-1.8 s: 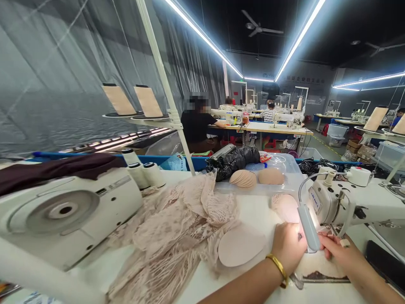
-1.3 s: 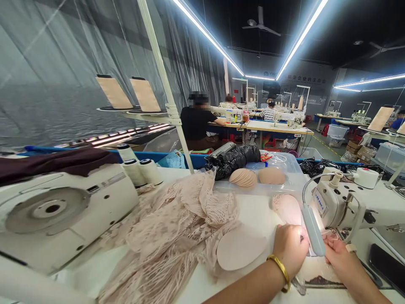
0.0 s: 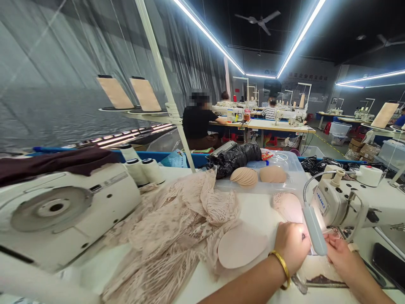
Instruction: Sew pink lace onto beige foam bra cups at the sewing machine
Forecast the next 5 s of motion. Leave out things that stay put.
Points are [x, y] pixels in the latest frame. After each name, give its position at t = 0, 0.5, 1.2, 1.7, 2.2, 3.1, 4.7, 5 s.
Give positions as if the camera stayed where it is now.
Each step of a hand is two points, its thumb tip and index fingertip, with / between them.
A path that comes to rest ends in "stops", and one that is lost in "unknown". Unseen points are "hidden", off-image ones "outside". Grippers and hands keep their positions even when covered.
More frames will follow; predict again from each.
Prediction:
pink lace piece with foam cup: [290, 209] [290, 208] [287, 205] [267, 229] [269, 230] [274, 232] [281, 221] [281, 217]
left hand: [306, 239]/[308, 250] [306, 238]/[304, 247] [293, 227]/[299, 233] [301, 245]/[299, 252] unknown
right hand: [316, 238]/[318, 245] [313, 236]/[318, 248] [325, 249]/[320, 245] [345, 281]/[341, 290] [344, 278]/[337, 284] [335, 255]/[330, 262] [332, 254]/[326, 261] [345, 251]/[336, 252]

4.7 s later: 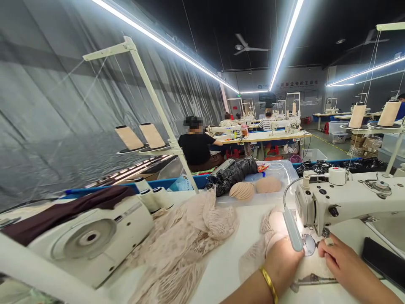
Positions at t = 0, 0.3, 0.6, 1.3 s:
pink lace piece with foam cup: [275, 228] [275, 225] [275, 226] [275, 237]
metal thread snips: hidden hidden [338, 248] [302, 261]
left hand: [298, 246]/[302, 255] [297, 247]/[300, 253] [291, 257]/[293, 262] outside/[288, 292]
right hand: [327, 254]/[322, 261] [338, 250]/[332, 251] [352, 258]/[344, 258] [309, 267]/[310, 273]

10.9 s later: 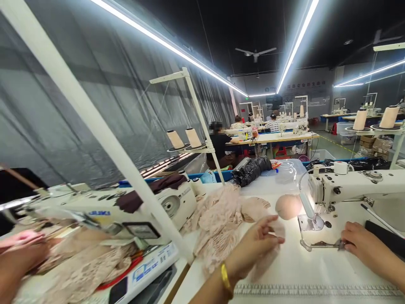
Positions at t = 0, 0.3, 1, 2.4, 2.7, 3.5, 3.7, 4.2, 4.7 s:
sheer pink fabric piece: hidden [279, 269] [289, 271] [295, 279] [295, 280] [286, 251] [288, 251] [291, 245] [313, 285]
metal thread snips: [339, 245] [323, 244] [307, 257] hidden hidden hidden hidden hidden hidden
right hand: [346, 241]/[344, 247] [334, 250]/[331, 246] [313, 259]/[308, 261] [300, 270]/[293, 250] [297, 251]/[297, 262] [307, 231]/[309, 244] [307, 229]/[307, 240] [304, 233]/[305, 241] [324, 268]/[318, 286]

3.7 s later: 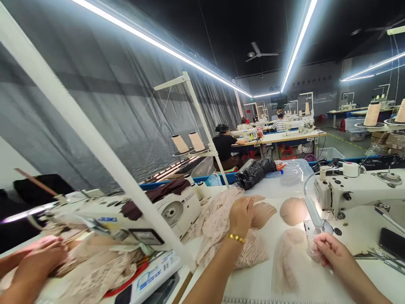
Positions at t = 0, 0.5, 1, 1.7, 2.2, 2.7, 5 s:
sheer pink fabric piece: [294, 262] [298, 256] outside [297, 240] [283, 239] [280, 238] [288, 228]
left hand: [260, 199]/[261, 200] [292, 233]/[296, 237] outside/[335, 291] [307, 270]/[309, 260] [319, 256]/[310, 256] [309, 251]/[309, 253] [321, 241]/[319, 239]
right hand: [315, 238]/[315, 250] [311, 243]/[313, 251] [335, 290]/outside [316, 251]/[311, 255] [338, 238]/[329, 238] [342, 229]/[341, 236] [335, 238]/[321, 234]

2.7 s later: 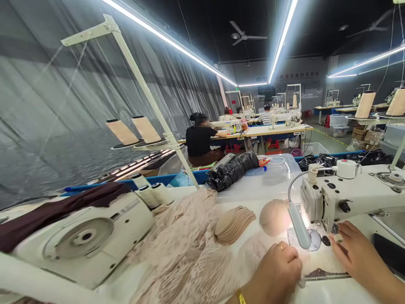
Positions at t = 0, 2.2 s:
sheer pink fabric piece: [259, 256] [270, 242]
left hand: [294, 270]/[294, 275] [309, 256]/[306, 253]
right hand: [332, 239]/[331, 246] [325, 252]/[309, 247]

